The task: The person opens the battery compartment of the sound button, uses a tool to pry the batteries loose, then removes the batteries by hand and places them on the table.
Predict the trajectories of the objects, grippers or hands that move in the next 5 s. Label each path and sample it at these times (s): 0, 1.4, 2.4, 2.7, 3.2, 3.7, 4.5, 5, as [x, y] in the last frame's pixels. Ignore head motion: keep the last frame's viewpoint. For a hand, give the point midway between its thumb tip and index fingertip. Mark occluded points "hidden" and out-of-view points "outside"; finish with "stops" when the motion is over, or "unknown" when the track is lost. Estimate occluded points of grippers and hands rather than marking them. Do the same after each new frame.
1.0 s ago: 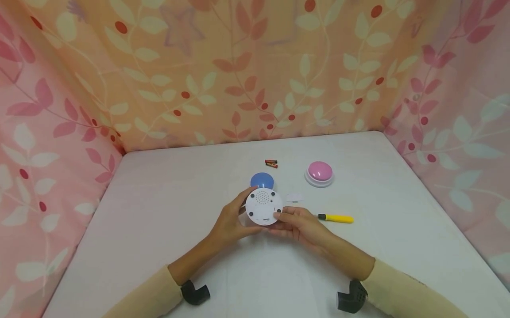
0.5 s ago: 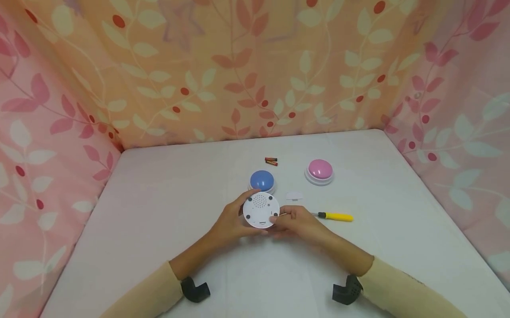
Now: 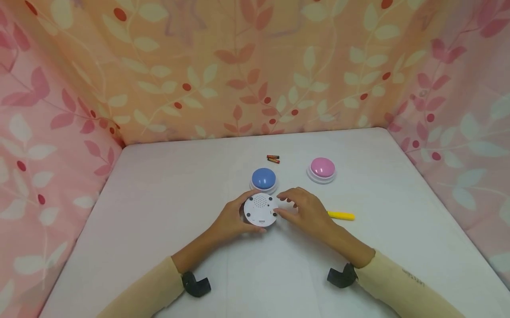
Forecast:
white battery cover: [261, 216] [259, 217] [258, 215] [257, 214] [258, 212] [259, 208] [295, 187] [299, 201]
right hand: [275, 207] [263, 222] [262, 223] [261, 222] [263, 220] [264, 213] [300, 186] [303, 197]

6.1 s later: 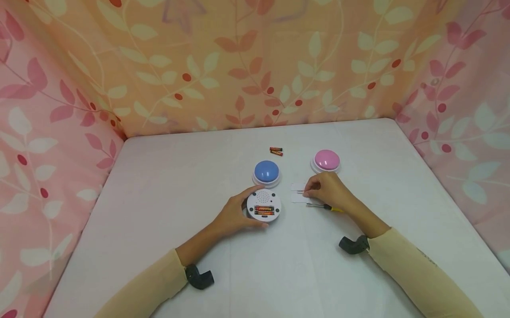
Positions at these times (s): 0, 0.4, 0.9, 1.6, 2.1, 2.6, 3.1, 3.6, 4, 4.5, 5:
yellow-handled screwdriver: [331, 208] [331, 208] [331, 208] [332, 209] [318, 202] [301, 195] [297, 200] [296, 203] stops
right hand: [304, 194] [313, 192] [335, 202] [338, 211] [323, 204] [302, 197] [297, 202] [295, 205] stops

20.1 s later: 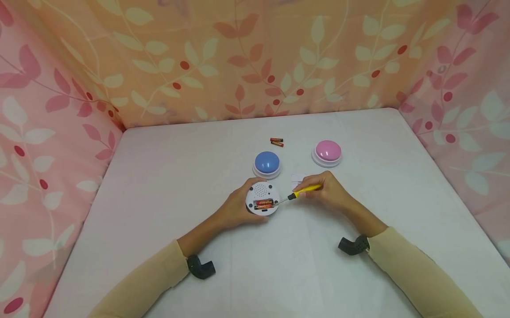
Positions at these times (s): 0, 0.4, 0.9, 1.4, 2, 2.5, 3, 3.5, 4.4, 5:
right hand: [297, 192] [297, 192] [297, 191] [296, 196] [290, 201] stops

